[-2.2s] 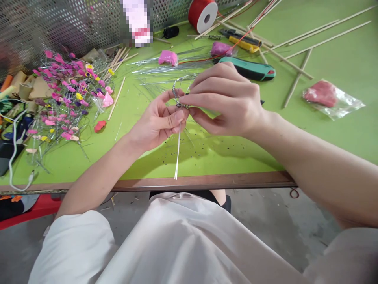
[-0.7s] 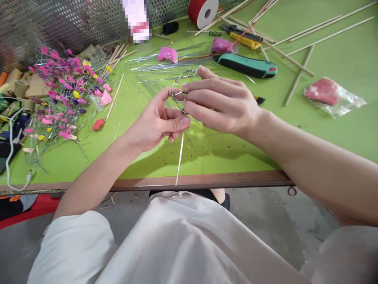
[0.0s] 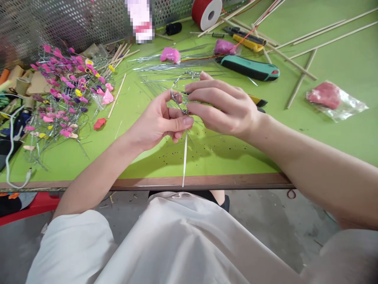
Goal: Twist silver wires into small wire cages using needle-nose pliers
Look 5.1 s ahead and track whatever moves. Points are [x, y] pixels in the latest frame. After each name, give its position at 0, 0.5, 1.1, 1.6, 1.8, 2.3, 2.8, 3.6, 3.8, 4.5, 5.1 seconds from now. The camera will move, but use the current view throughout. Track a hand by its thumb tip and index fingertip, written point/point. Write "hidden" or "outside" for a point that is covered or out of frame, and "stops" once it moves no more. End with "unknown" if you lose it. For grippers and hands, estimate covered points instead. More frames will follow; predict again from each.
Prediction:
left hand: [208, 122]/[181, 105] [207, 122]/[181, 105] [206, 128]/[181, 103] [203, 105]/[184, 102] [195, 89]/[179, 104] [194, 122]/[176, 103] [190, 120]/[180, 103] [198, 123]/[182, 101] [196, 122]/[183, 100] [195, 129]/[185, 106] [200, 126]/[188, 97]
right hand: [194, 112]/[181, 113] [193, 114]/[178, 112] [195, 112]/[183, 116] [195, 108]/[181, 106] [196, 108]/[187, 109] [191, 109]/[178, 106] [189, 115]/[173, 110] [186, 116]/[175, 106] [184, 117]/[171, 105] [185, 109]/[171, 107] [190, 104]/[177, 105]

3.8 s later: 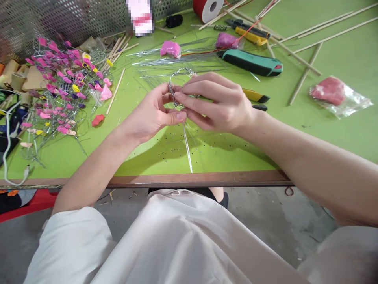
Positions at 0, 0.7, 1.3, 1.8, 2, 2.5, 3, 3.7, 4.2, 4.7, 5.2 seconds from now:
round silver wire cage with loose wire ends: [183, 87] [182, 91] [182, 89] [179, 89] [180, 90] [180, 89] [181, 88] [187, 84] [188, 73] [189, 68] [190, 69]
left hand: [196, 118]/[183, 96] [195, 126]/[185, 102] [200, 123]/[188, 93] [200, 119]/[186, 92] [196, 118]/[185, 93] [192, 117]/[186, 90] [191, 111]/[184, 83] [189, 113]/[187, 82] [194, 110]/[186, 77] [195, 112]/[191, 75] [197, 118]/[191, 72]
right hand: [184, 113]/[171, 100] [185, 105]/[170, 103] [190, 100]/[176, 101] [190, 99]/[175, 96] [191, 98]/[179, 97] [191, 95]/[182, 102] [186, 93]/[179, 99] [196, 85]/[198, 80] [182, 91]/[190, 81] [183, 89]/[197, 72] [184, 92]/[194, 72]

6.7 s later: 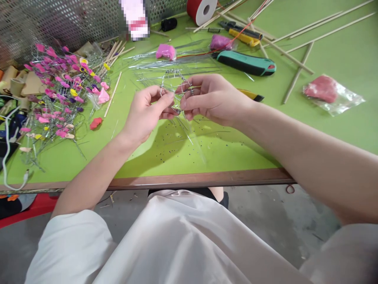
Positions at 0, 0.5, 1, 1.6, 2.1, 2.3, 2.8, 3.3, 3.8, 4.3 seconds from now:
round silver wire cage with loose wire ends: [176, 91] [172, 88] [167, 89] [168, 92] [170, 93] [170, 94] [172, 93] [172, 92] [171, 91] [170, 90]
right hand: [173, 109]/[179, 93] [167, 108]/[176, 96] [170, 108]/[181, 94] [178, 101]/[184, 108] [177, 106]/[187, 112] [180, 104]/[187, 111] [178, 107]/[183, 113] [182, 107]/[181, 116] [182, 107]/[182, 113] [177, 106]/[183, 110]

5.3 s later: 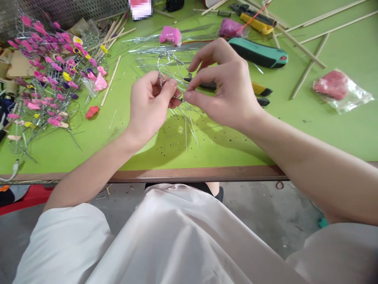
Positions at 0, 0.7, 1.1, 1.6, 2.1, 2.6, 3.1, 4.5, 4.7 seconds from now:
round silver wire cage with loose wire ends: [175, 75] [177, 80] [177, 77] [175, 77] [175, 69] [166, 54] [166, 46] [170, 52] [170, 53]
left hand: [173, 84]/[172, 91] [177, 83]/[172, 95] [177, 83]/[172, 95] [177, 81]/[172, 95] [174, 75]/[171, 89] [174, 22]/[169, 57] [171, 47]/[161, 72] [180, 50]/[167, 79] [178, 60]/[166, 80]
right hand: [187, 95]/[186, 100] [187, 101]/[186, 104] [187, 100]/[189, 105] [185, 101]/[188, 103] [186, 92]/[186, 96] [183, 84]/[182, 89] [176, 91]/[187, 104] [173, 75]/[210, 105] [172, 72]/[215, 104]

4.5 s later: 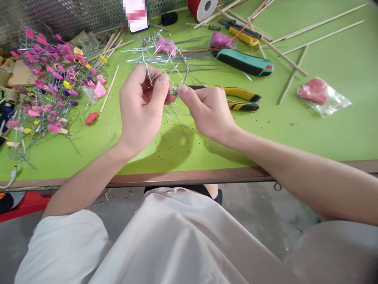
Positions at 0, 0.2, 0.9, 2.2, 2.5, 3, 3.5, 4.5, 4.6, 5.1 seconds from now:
round silver wire cage with loose wire ends: [165, 65] [165, 66] [166, 68] [173, 75] [168, 68] [166, 70] [169, 72] [173, 80] [174, 81] [174, 83]
left hand: [174, 64]/[163, 88] [172, 73]/[163, 89] [174, 75]/[162, 89] [177, 96]/[172, 100] [171, 84]/[163, 86] [176, 81]/[163, 91] [180, 93]/[174, 92] [183, 95]/[174, 98] [182, 97]/[177, 98] [179, 90]/[170, 97]
right hand: [168, 85]/[204, 111] [167, 82]/[208, 110] [169, 90]/[202, 109] [177, 90]/[198, 105] [177, 86]/[202, 106] [177, 88]/[200, 108] [174, 91]/[186, 95] [176, 100]/[180, 101] [178, 100]/[179, 96] [179, 101]/[179, 77]

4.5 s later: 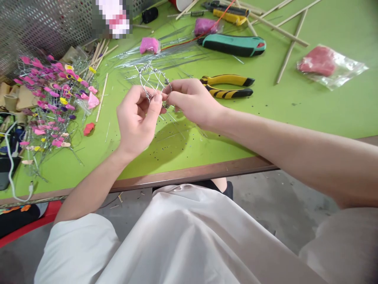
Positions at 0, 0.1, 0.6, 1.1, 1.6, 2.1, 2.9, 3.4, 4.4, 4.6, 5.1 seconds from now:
round silver wire cage with loose wire ends: [154, 83] [155, 83] [157, 85] [153, 82] [151, 81] [153, 83] [149, 79] [137, 74] [134, 77] [131, 70] [135, 73]
left hand: [162, 98]/[158, 101] [161, 100]/[160, 100] [159, 93]/[156, 99] [153, 88]/[152, 97] [153, 83]/[147, 94] [152, 82]/[146, 93] [153, 76]/[144, 93] [138, 69]/[135, 86] [158, 83]/[130, 90] [153, 79]/[126, 84] [157, 83]/[131, 85]
right hand: [164, 100]/[166, 102] [165, 101]/[164, 97] [166, 102]/[161, 78] [157, 100]/[162, 83] [161, 119]/[154, 66] [158, 117]/[150, 68] [162, 108]/[154, 61] [157, 101]/[159, 98] [156, 109]/[168, 122] [149, 109]/[160, 123] [154, 111]/[164, 124]

